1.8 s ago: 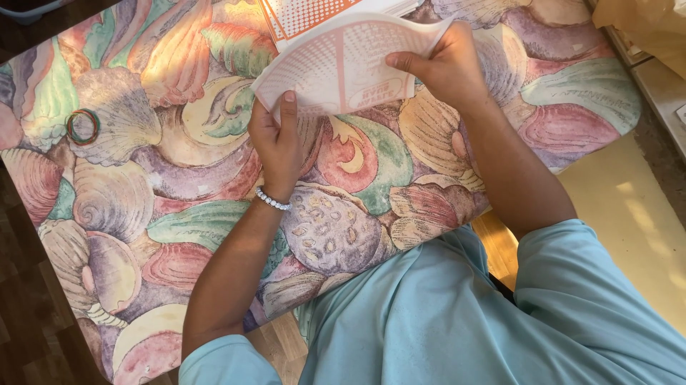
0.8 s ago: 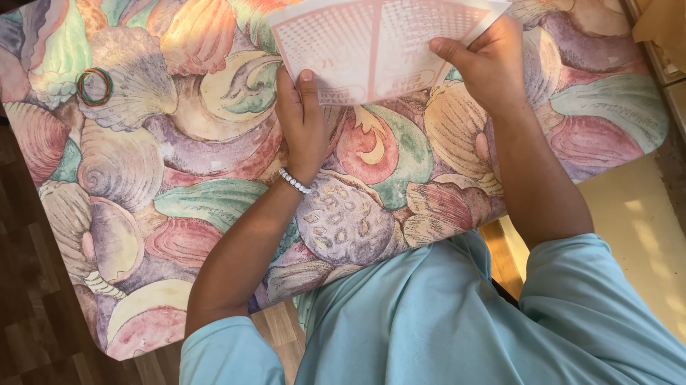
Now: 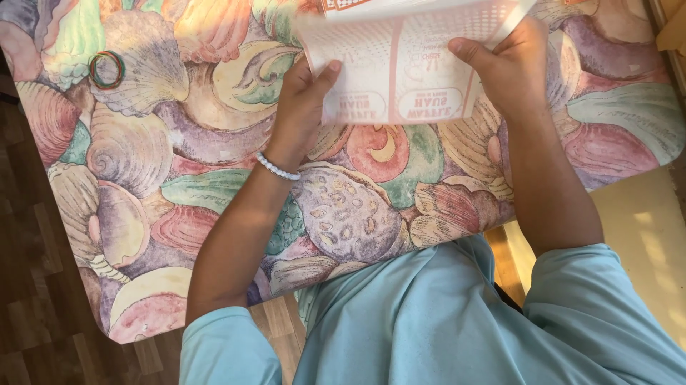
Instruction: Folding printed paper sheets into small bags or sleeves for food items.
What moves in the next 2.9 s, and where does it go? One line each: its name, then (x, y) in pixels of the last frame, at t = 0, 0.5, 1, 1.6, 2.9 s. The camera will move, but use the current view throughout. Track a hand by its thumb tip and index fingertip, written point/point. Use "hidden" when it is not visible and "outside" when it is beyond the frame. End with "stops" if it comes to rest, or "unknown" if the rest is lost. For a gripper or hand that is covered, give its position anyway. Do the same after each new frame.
white and pink printed Waffle Haus paper sheet: (394, 70) (398, 53) (384, 96) (393, 148) (377, 154)
left hand: (338, 65)/(343, 55) (342, 70)/(343, 54) (345, 72)/(348, 63) (343, 156)/(347, 139) (309, 115)/(317, 111)
right hand: (448, 42)/(456, 26) (443, 44)/(466, 24) (371, 26)/outside (392, 64)/(391, 66) (351, 105)/(348, 97)

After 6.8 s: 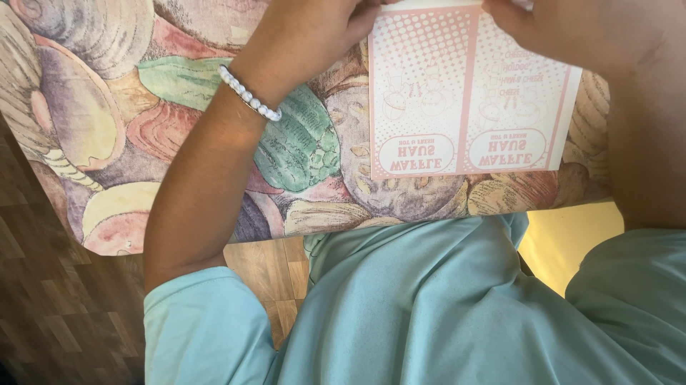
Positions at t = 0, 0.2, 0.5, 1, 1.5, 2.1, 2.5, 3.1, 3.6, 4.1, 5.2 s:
left hand: (373, 12)/(363, 24) (364, 18)/(398, 2) (415, 7)/(384, 19) (414, 15)/(380, 29) (395, 17)/(383, 20) (413, 61)/(437, 7) (413, 58)/(433, 4) (419, 58)/(441, 1) (425, 60)/outside (429, 57)/outside (440, 54)/outside

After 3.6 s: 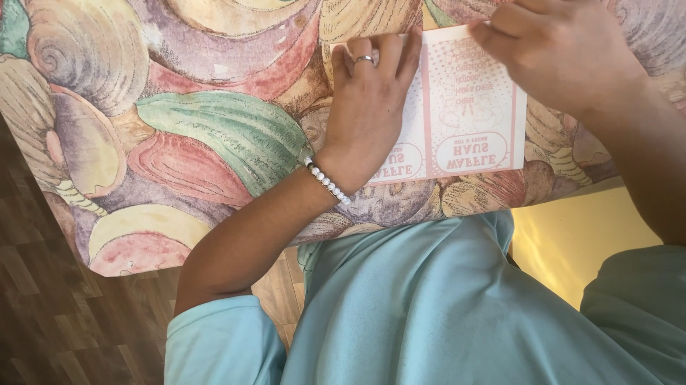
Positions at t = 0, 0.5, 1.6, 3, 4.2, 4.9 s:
left hand: (383, 82)/(412, 28) (386, 79)/(425, 25) (396, 76)/(438, 23) (374, 79)/(381, 28) (369, 84)/(372, 37) (368, 80)/(378, 35)
right hand: (511, 17)/(492, 36) (496, 25)/(500, 35) (586, 21)/(583, 44) (539, 18)/(518, 32) (479, 25)/(449, 42) (504, 26)/(475, 45)

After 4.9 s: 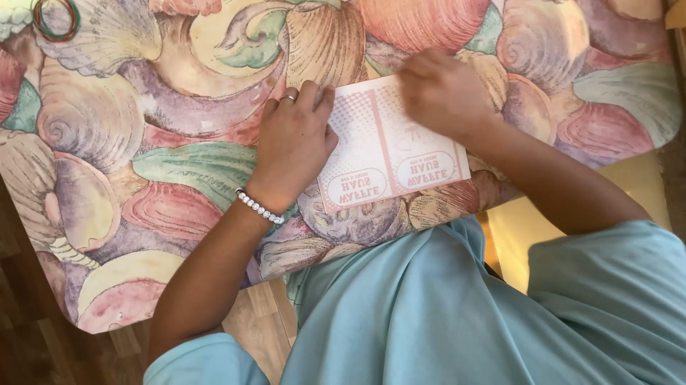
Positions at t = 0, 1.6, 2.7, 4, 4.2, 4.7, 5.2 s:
white and pink printed Waffle Haus paper sheet: (384, 141) (447, 64) (389, 148) stops
left hand: (325, 123)/(328, 90) (383, 83)/(379, 87) (337, 121)/(318, 95) (337, 120)/(325, 90) (336, 121)/(325, 92) (335, 118)/(322, 88) (335, 118)/(321, 94)
right hand: (422, 74)/(406, 90) (492, 16)/(544, 8) (324, 86)/(324, 81) (341, 93)/(346, 104) (335, 95)/(350, 99) (335, 89)/(353, 98) (335, 88)/(345, 97)

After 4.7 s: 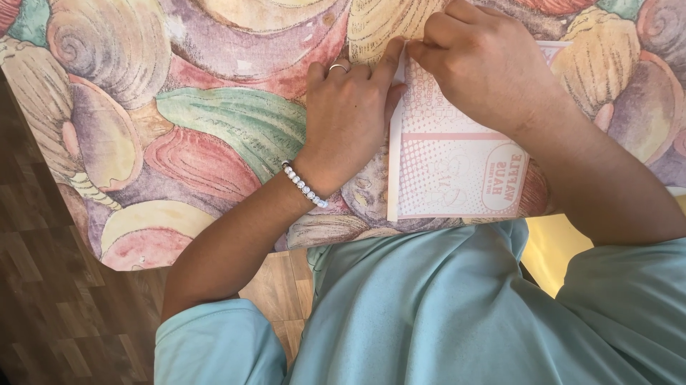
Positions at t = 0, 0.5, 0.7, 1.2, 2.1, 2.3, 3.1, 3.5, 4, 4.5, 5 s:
left hand: (404, 82)/(397, 40) (405, 83)/(394, 47) (406, 85)/(396, 47) (407, 80)/(411, 42) (398, 91)/(435, 51) (408, 86)/(430, 43) (409, 85)/(434, 40) (409, 85)/(432, 39) (410, 79)/(443, 37) (416, 81)/(450, 35) (420, 76)/(450, 35)
right hand: (413, 43)/(433, 59) (414, 42)/(424, 55) (441, 42)/(444, 59) (538, 36)/(514, 48) (528, 49)/(502, 53) (517, 45)/(507, 57) (543, 45)/(537, 67) (553, 57)/(523, 51) (547, 55)/(508, 50) (539, 56)/(495, 45) (610, 58)/(573, 56)

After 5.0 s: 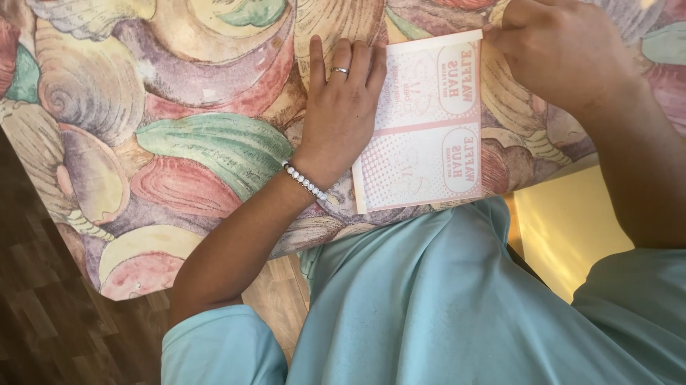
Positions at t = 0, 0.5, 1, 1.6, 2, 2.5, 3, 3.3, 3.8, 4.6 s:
white and pink printed Waffle Haus paper sheet: (418, 124) (419, 128) (418, 132) (420, 129) (421, 127) (414, 129) (415, 126) (415, 124) (428, 118) (516, 28)
left hand: (360, 81)/(378, 43) (347, 76)/(367, 49) (360, 75)/(374, 50) (351, 75)/(374, 47) (354, 81)/(365, 49) (360, 71)/(367, 50) (358, 79)/(365, 50) (369, 81)/(367, 51) (402, 66)/(394, 58) (409, 38)/(415, 23)
right hand: (529, 42)/(498, 45) (418, 61)/(410, 56) (430, 76)/(409, 67) (446, 62)/(430, 58) (442, 55)/(424, 48) (387, 65)/(384, 73) (437, 53)/(405, 51) (454, 45)/(432, 46) (499, 42)/outside (548, 22)/(554, 19)

